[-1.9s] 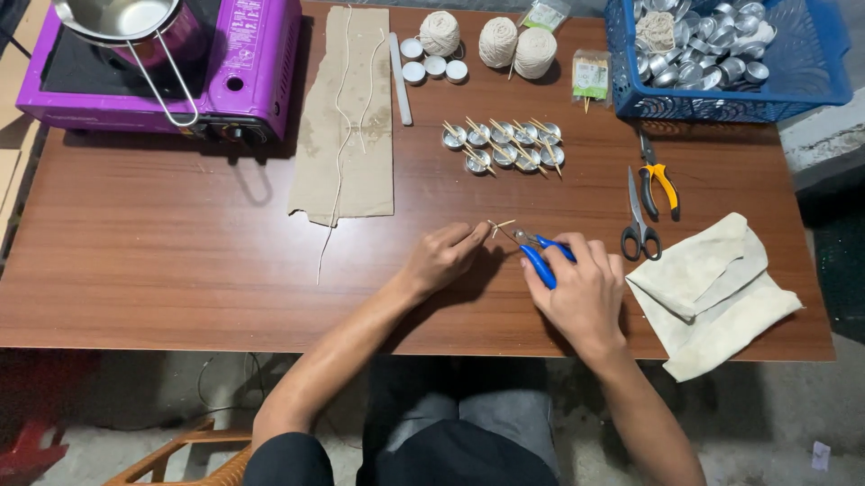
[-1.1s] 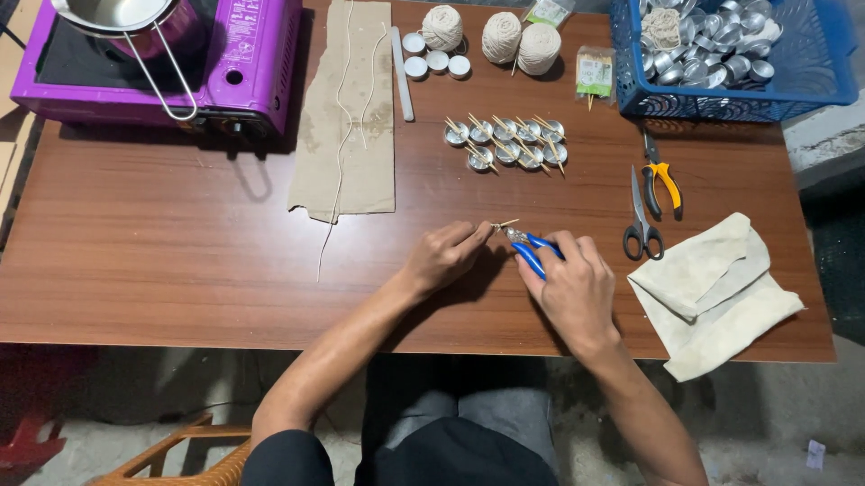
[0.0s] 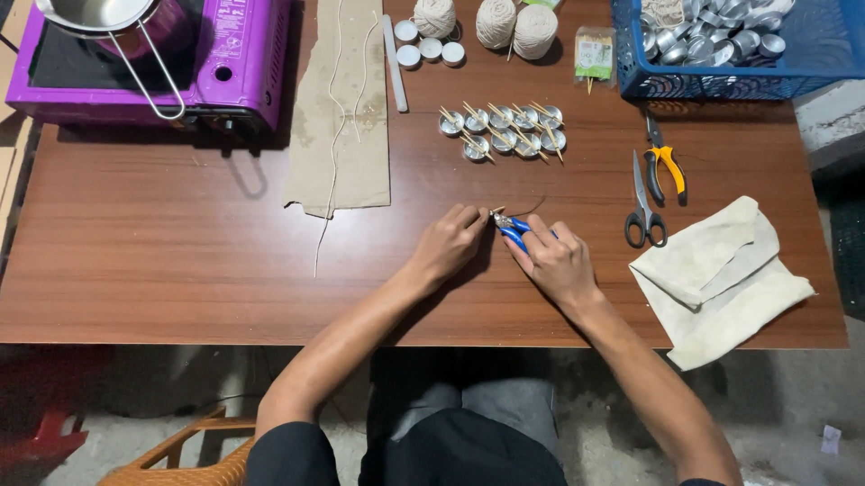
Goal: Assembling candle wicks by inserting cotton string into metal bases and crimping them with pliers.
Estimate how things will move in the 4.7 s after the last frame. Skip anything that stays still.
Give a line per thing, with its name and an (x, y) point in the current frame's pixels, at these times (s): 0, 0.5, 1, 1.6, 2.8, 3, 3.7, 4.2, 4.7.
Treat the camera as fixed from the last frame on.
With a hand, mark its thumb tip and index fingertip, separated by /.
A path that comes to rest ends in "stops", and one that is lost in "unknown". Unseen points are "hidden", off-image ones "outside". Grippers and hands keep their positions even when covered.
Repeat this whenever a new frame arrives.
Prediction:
blue-handled wire cutters: (512, 229) (515, 226) (574, 199) (588, 180) (596, 182) stops
yellow and black needle-nose pliers: (660, 154) (660, 154) (660, 154) (660, 154) (660, 154) (660, 154) (658, 153) (663, 149) (581, 212)
toothpick holder with cotton wick: (495, 212) (485, 204) (487, 204) (492, 217) (492, 221) (496, 223) (488, 210) (489, 214) (479, 200)
left hand: (479, 224)/(484, 217) (477, 213)/(486, 205) (478, 212)/(484, 206) (483, 221)/(491, 217) (487, 226)/(496, 219) (489, 229)/(498, 224) (480, 217)/(485, 211) (480, 221)/(488, 212) (473, 211)/(479, 200)
right hand: (508, 237)/(533, 246) (508, 234)/(531, 240) (561, 206)/(582, 217) (579, 187)/(595, 176) (500, 226)/(497, 219) (499, 231)/(498, 222) (640, 164)/(661, 165) (658, 169)/(674, 170) (583, 242)/(568, 255)

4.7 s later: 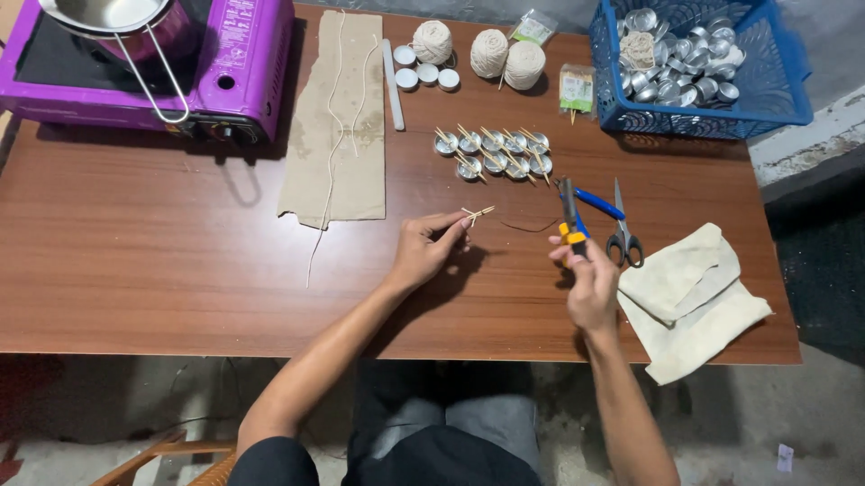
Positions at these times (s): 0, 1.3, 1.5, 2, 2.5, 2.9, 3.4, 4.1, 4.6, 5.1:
yellow and black needle-nose pliers: (572, 229) (518, 239) (518, 240) (518, 240) (517, 241) (516, 242) (512, 244) (517, 246) stops
right hand: (574, 257)/(559, 270) (514, 258)/(515, 274) (514, 259)/(515, 275) (514, 259)/(516, 275) (513, 260)/(516, 276) (512, 261)/(502, 263) (513, 264)/(512, 279) (520, 268)/(501, 253) (518, 278)/(502, 264) (523, 286)/(531, 288)

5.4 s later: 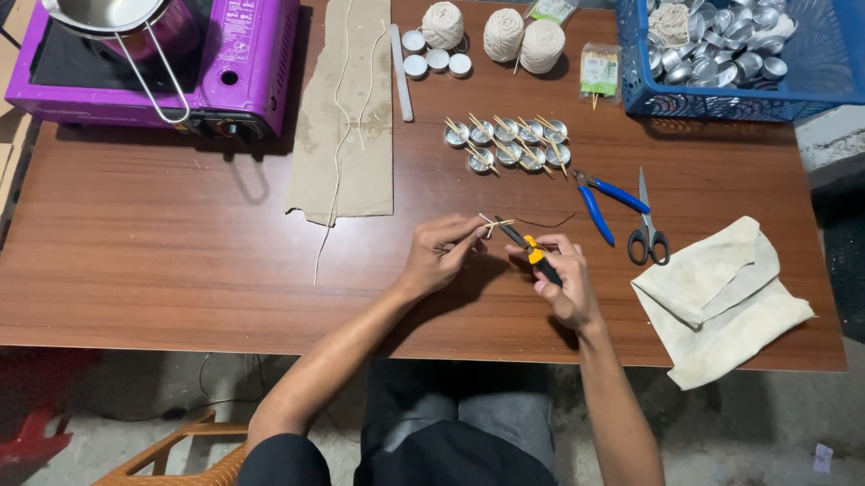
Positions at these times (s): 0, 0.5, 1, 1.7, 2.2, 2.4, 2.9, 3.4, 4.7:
right hand: (531, 290)/(538, 290) (538, 286)/(543, 288) (532, 261)/(508, 262) (525, 256)/(516, 268) (531, 260)/(514, 252) (529, 259)/(512, 251) (521, 258)/(520, 278) (524, 258)/(533, 270) (517, 266)/(533, 262)

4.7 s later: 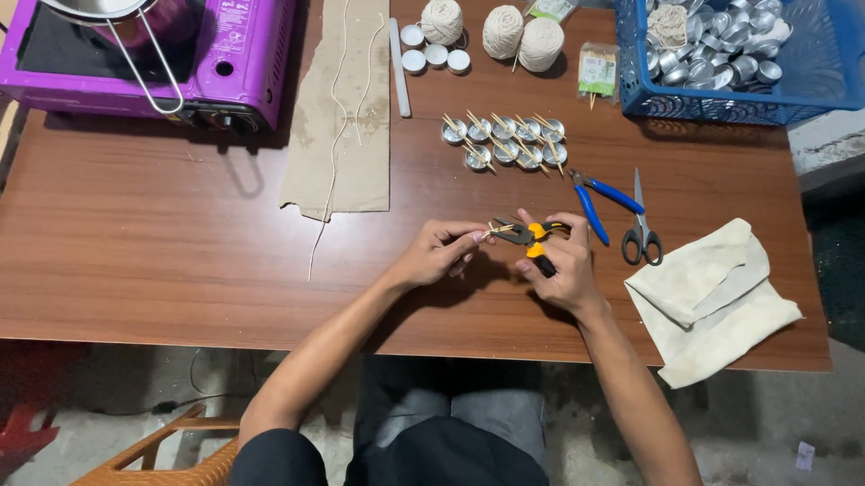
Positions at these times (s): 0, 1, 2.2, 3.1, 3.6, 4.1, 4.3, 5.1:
left hand: (478, 236)/(494, 229) (482, 245)/(498, 238) stops
right hand: (512, 263)/(528, 259) (523, 258)/(528, 221) (530, 253)/(529, 252) (534, 258)/(529, 251) (533, 259)/(527, 251) (531, 260)/(526, 254) (533, 260)/(527, 254) (536, 259)/(526, 246)

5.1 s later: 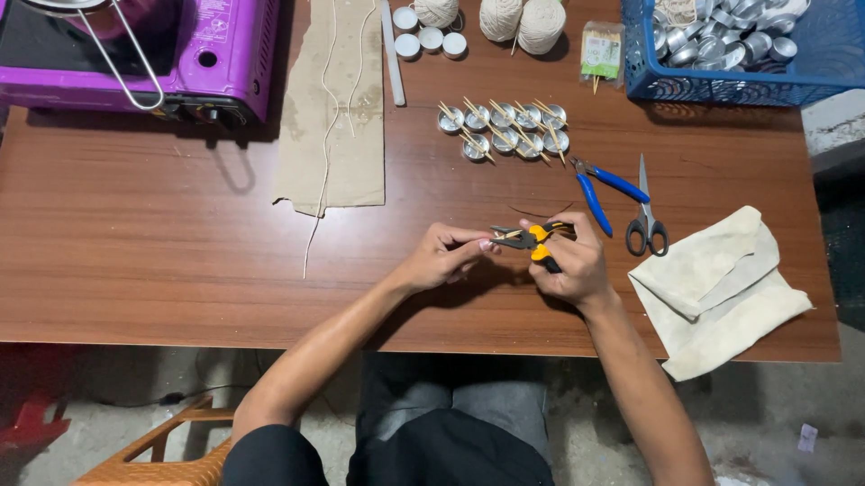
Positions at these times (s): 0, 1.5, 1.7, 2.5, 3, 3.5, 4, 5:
yellow and black needle-nose pliers: (534, 240) (533, 225) (527, 225) (521, 229) (521, 229) (523, 231) (525, 232) (517, 256)
toothpick holder with cotton wick: (501, 238) (475, 202) (478, 205) (478, 206) (482, 208) (488, 214) stops
left hand: (485, 245)/(500, 237) (464, 214)/(473, 200) (470, 217)/(478, 204) (472, 218)/(480, 206) (474, 220)/(483, 210) (479, 222)/(490, 214) (481, 226)/(492, 218) (480, 228)/(492, 228)
right hand: (537, 253)/(527, 239) (532, 242)/(540, 253) (524, 250)/(533, 255) (520, 264)/(540, 272) (520, 264)/(544, 271) (519, 266)/(540, 270) (517, 263)/(537, 269) (516, 286)/(507, 279)

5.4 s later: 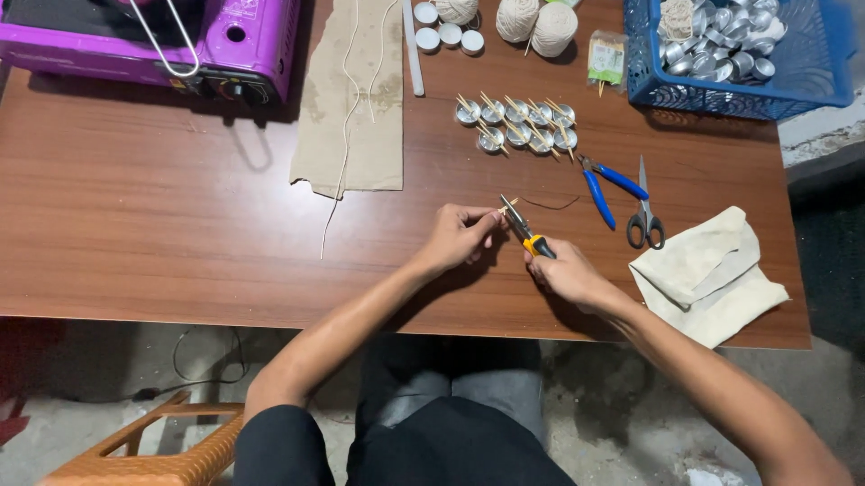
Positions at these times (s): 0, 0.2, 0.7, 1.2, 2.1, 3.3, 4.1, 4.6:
yellow and black needle-nose pliers: (530, 240) (526, 241) (556, 238) (583, 224) (555, 231) (554, 234) stops
toothpick holder with cotton wick: (504, 208) (501, 207) (497, 202) (502, 219) (504, 226) stops
left hand: (497, 217)/(507, 218) (494, 214)/(501, 212) (485, 206)/(495, 210) (489, 219)/(501, 219) (494, 228)/(502, 229) stops
right hand: (534, 266)/(526, 267) (535, 273)/(516, 260) (563, 273)/(537, 245) (581, 241)/(578, 210) (565, 230)/(557, 216) (570, 236)/(557, 215) stops

